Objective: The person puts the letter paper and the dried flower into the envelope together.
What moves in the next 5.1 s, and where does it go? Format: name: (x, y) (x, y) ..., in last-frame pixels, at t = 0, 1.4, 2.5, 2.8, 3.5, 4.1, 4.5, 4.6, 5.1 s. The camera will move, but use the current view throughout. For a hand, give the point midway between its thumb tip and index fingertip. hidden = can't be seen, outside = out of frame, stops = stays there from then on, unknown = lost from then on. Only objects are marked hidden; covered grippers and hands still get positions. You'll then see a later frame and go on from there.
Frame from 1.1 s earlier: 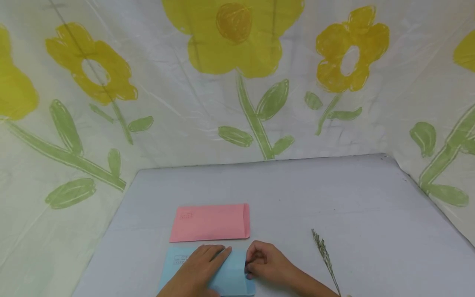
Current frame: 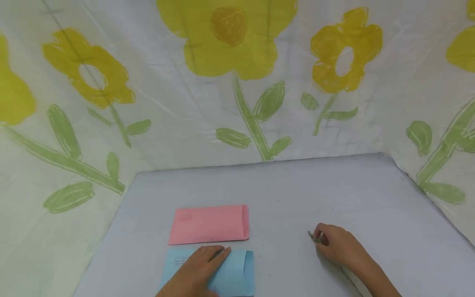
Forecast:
dried flower sprig: (324, 247) (305, 249) (282, 254) (278, 255) (274, 254) (268, 258) (265, 258) (264, 258) (262, 262)
right hand: (313, 243) (314, 243) (294, 250) (289, 251) (285, 249) (280, 252) (280, 252) (280, 253) (277, 260)

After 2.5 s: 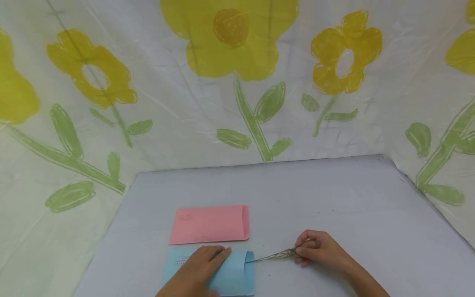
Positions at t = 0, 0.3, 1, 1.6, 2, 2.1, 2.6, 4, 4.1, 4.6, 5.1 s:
dried flower sprig: (282, 254) (278, 255) (274, 254) (269, 258) (265, 258) (264, 259) (262, 262) (253, 261) (252, 261) (250, 263) (247, 265)
right hand: (294, 251) (289, 251) (285, 250) (280, 252) (280, 252) (280, 254) (278, 261) (263, 260) (262, 261) (253, 262) (247, 266)

